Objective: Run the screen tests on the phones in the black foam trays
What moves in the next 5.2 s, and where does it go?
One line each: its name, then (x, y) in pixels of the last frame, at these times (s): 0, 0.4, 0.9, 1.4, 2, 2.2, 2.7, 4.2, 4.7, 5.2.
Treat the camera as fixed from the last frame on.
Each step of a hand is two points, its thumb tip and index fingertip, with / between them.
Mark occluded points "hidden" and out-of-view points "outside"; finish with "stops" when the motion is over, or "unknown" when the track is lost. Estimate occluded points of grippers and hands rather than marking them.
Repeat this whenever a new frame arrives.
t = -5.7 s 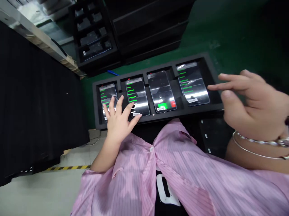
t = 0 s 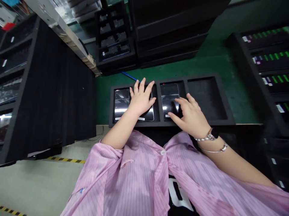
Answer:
left hand: (154, 100)/(153, 83) (141, 131)/(137, 116) (145, 132)/(141, 116) (144, 116)/(140, 102) (131, 119)/(122, 103) (134, 122)/(128, 109) (146, 115)/(138, 102) (149, 115)/(141, 101) (123, 114)/(111, 102) (123, 113)/(112, 100)
right hand: (170, 113)/(174, 100) (173, 113)/(175, 103) (183, 121)/(183, 112) (175, 122)/(173, 114) (178, 120)/(182, 100) (177, 122)/(179, 107) (171, 119)/(170, 106) (164, 118)/(169, 101) (163, 120)/(173, 99) (163, 120)/(180, 96)

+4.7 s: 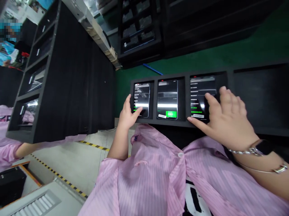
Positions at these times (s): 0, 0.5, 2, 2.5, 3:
left hand: (142, 108)/(130, 94) (142, 106)/(131, 92) (179, 117)/(177, 107) unknown
right hand: (191, 117)/(208, 93) (190, 117)/(221, 88) (205, 117)/(220, 99) (208, 120)/(218, 104) (207, 120)/(221, 104)

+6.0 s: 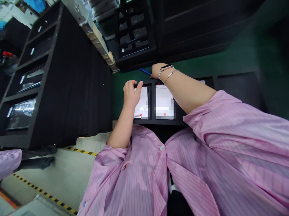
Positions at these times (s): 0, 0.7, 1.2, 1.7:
blue pen: (147, 73) (224, 158) (252, 113) hidden
blue pen cap: (142, 70) (188, 152) (135, 107) (134, 108)
left hand: (140, 81)/(137, 84) (194, 156)/(176, 149) (140, 107)/(138, 109) (138, 107)/(135, 109)
right hand: (150, 78)/(152, 75) (190, 155)/(199, 158) (217, 109)/(233, 114) unknown

